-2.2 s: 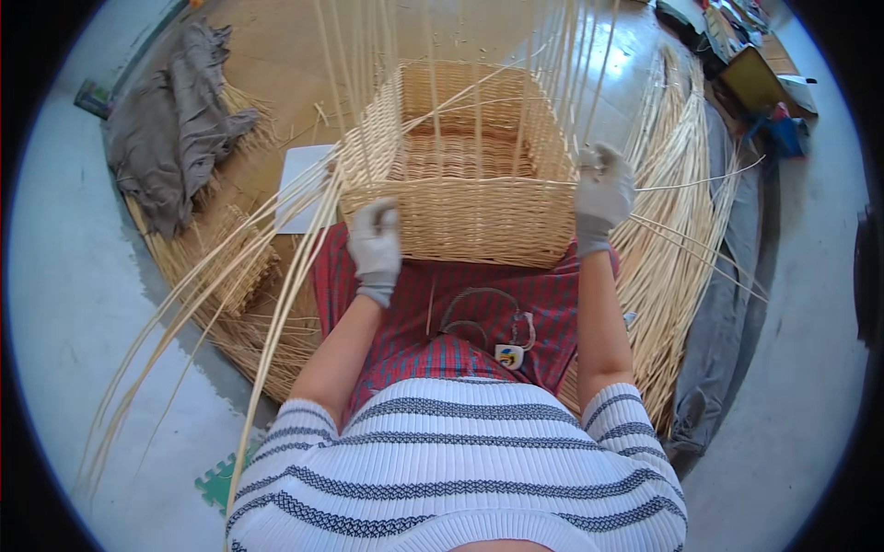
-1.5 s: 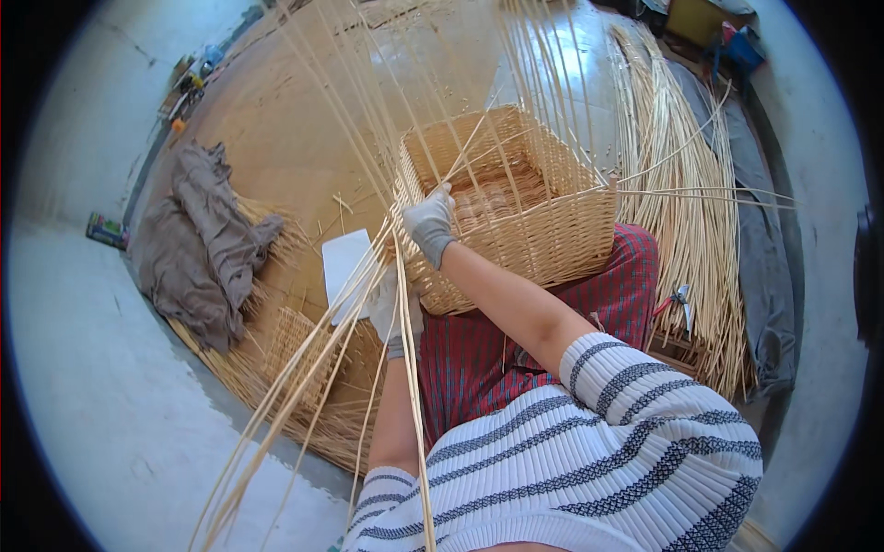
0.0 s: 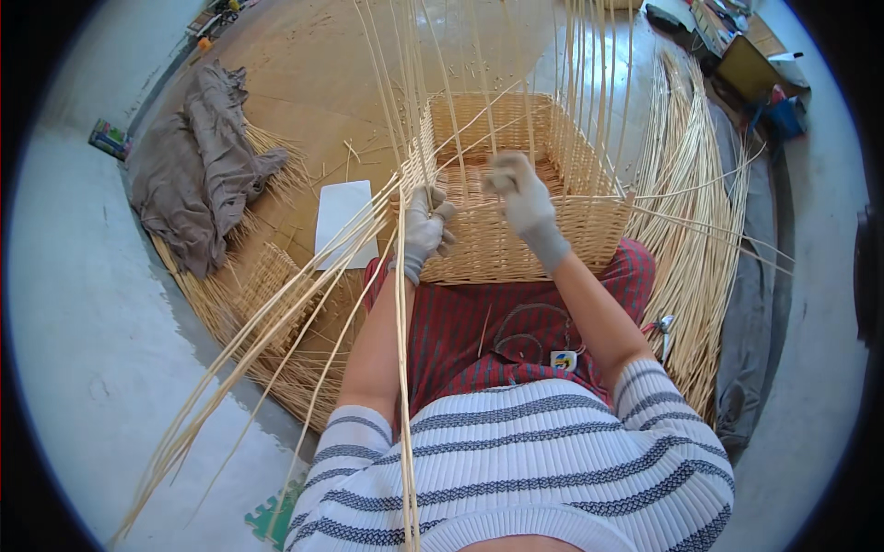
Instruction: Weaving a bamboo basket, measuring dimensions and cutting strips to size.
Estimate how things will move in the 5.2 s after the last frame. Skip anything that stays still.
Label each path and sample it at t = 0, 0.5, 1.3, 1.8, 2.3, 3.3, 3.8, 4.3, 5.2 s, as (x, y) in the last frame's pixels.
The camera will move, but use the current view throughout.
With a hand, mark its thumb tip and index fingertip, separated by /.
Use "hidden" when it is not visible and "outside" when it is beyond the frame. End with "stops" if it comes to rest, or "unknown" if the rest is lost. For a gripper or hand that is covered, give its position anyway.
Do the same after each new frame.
left hand: (453, 199)/(444, 188) (457, 192)/(446, 196) (461, 183)/(443, 177) (509, 188)/(504, 194) (559, 218)/(575, 179) (526, 243)/(533, 224) (373, 250)/(366, 245) (357, 267)/(348, 256) (374, 254)/(360, 247)
right hand: (499, 175)/(496, 160) (466, 124)/(445, 85) (593, 196)/(587, 194) (587, 169)/(588, 151) (637, 161)/(651, 124) (652, 218)/(647, 207) (447, 307)/(427, 287) (366, 336)/(337, 311) (380, 337)/(359, 321)

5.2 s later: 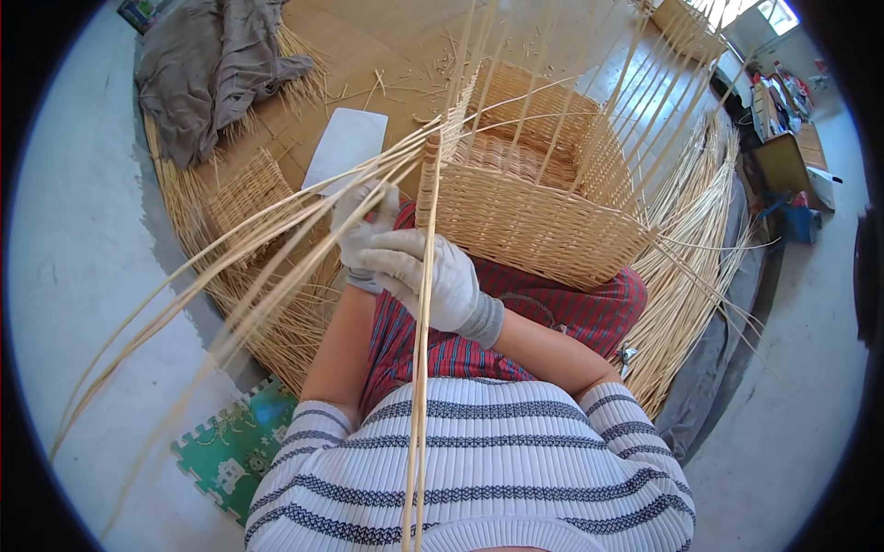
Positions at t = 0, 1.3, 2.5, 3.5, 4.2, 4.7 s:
rectangular woven bamboo basket with loose strip ends: (532, 182) (533, 179) (528, 172) (539, 180) (540, 180) (560, 184)
left hand: (386, 194)/(374, 181) (466, 162)/(454, 144) (512, 169)/(503, 180) (544, 209)/(577, 183) (596, 229)/(628, 210) (604, 207)/(612, 193)
right hand: (375, 287)/(359, 264) (534, 111)/(534, 93) (588, 169)/(614, 133) (618, 125)/(635, 86) (699, 217)/(706, 205) (629, 219)/(661, 188)

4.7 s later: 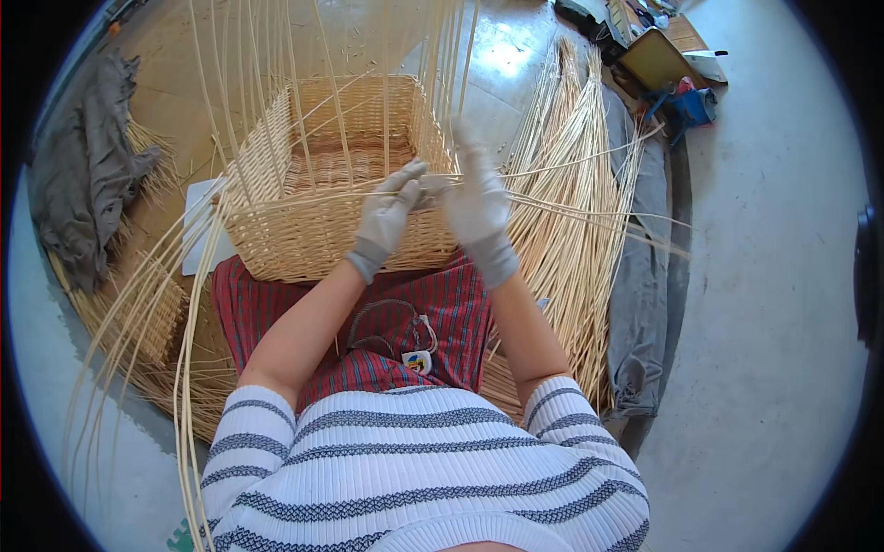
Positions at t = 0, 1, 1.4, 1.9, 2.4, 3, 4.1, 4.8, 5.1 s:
rectangular woven bamboo basket with loose strip ends: (345, 182) (332, 184) (332, 184) (333, 181) (309, 193) (316, 188) (326, 185) stops
left hand: (409, 181)/(418, 163) (234, 234)/(234, 217) (223, 216)/(245, 196) (284, 247)/(284, 230) (307, 241)/(283, 185) (338, 219)/(340, 173) (227, 229)/(220, 229) (266, 201)/(260, 182) (247, 195)/(246, 189)
right hand: (434, 182)/(452, 133) (314, 240)/(310, 231) (230, 310)/(204, 308) (360, 163)/(354, 159) (292, 114)/(288, 65) (369, 119)/(375, 71) (299, 269)/(287, 253) (340, 165)/(341, 159) (275, 103)/(285, 64)

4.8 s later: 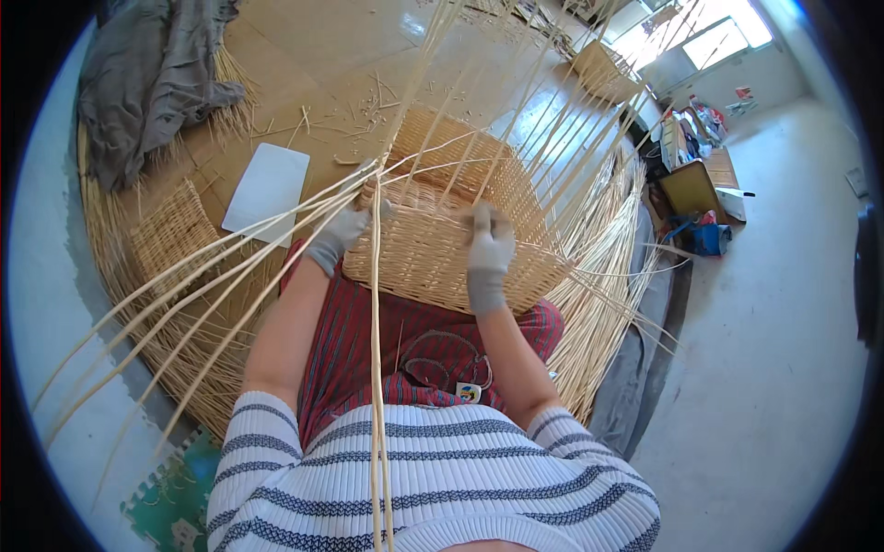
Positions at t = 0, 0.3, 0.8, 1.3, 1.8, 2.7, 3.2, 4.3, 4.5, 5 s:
rectangular woven bamboo basket with loose strip ends: (456, 214) (460, 216) (468, 220) (472, 218) (477, 222) (498, 230) (491, 227) (475, 218) stops
left hand: (384, 202)/(376, 179) (366, 186)/(363, 179) (436, 206)/(435, 204) (458, 213)/(475, 186) (520, 254)/(559, 241) (370, 230)/(379, 188) (351, 232)/(354, 192) (446, 241)/(480, 210) (458, 236)/(497, 213) (492, 259)/(524, 234)
right hand: (479, 208)/(477, 202) (457, 127)/(479, 99) (489, 243)/(491, 235) (533, 243)/(537, 230) (573, 263)/(591, 258) (424, 130)/(467, 142) (446, 167)/(429, 162) (531, 170)/(545, 147) (561, 257)/(566, 244) (602, 299)/(608, 282)

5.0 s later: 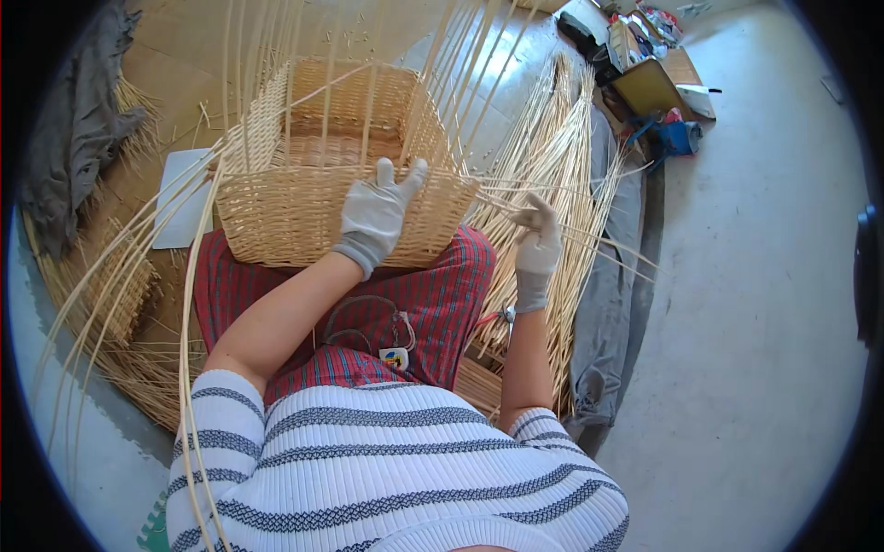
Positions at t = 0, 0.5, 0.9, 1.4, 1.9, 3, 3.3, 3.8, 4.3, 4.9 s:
rectangular woven bamboo basket with loose strip ends: (343, 166) (317, 174) (330, 175) (325, 176) (310, 176) (323, 166) (324, 165) (328, 164) (335, 166) (336, 168)
left hand: (385, 201)/(415, 163) (389, 147)/(385, 138) (403, 191)/(413, 152) (280, 203)/(282, 156) (264, 210)/(251, 189) (234, 187)/(242, 164) (254, 186)/(243, 166) (252, 178)/(235, 160) (272, 227)/(277, 220) (311, 158)/(311, 169)
right hand: (534, 215)/(536, 194) (413, 148)/(419, 159) (412, 198)/(445, 161) (329, 210)/(352, 150) (316, 208)/(323, 173) (296, 242)/(286, 234) (333, 165)/(336, 155) (335, 201)/(333, 187) (253, 152)/(267, 154) (351, 123)/(368, 89)

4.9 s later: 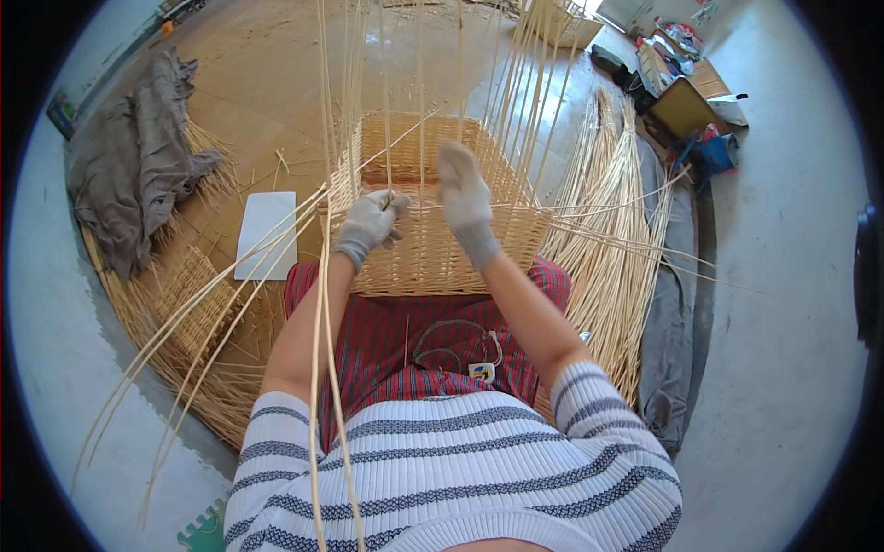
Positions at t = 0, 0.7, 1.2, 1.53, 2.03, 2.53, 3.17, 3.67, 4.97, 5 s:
left hand: (406, 196)/(403, 207) (401, 194)/(396, 208) (398, 176)/(390, 166) (454, 196)/(451, 172) (500, 228)/(518, 187) (495, 221)/(530, 198) (310, 226)/(308, 223) (312, 241)/(313, 233) (435, 194)/(431, 205) (432, 193)/(429, 204)
right hand: (443, 166)/(455, 137) (457, 151)/(464, 128) (512, 200)/(507, 194) (492, 141)/(494, 106) (580, 211)/(586, 212) (567, 212)/(567, 203) (352, 290)/(338, 276) (363, 200)/(354, 189) (488, 135)/(493, 113) (497, 135)/(505, 113)

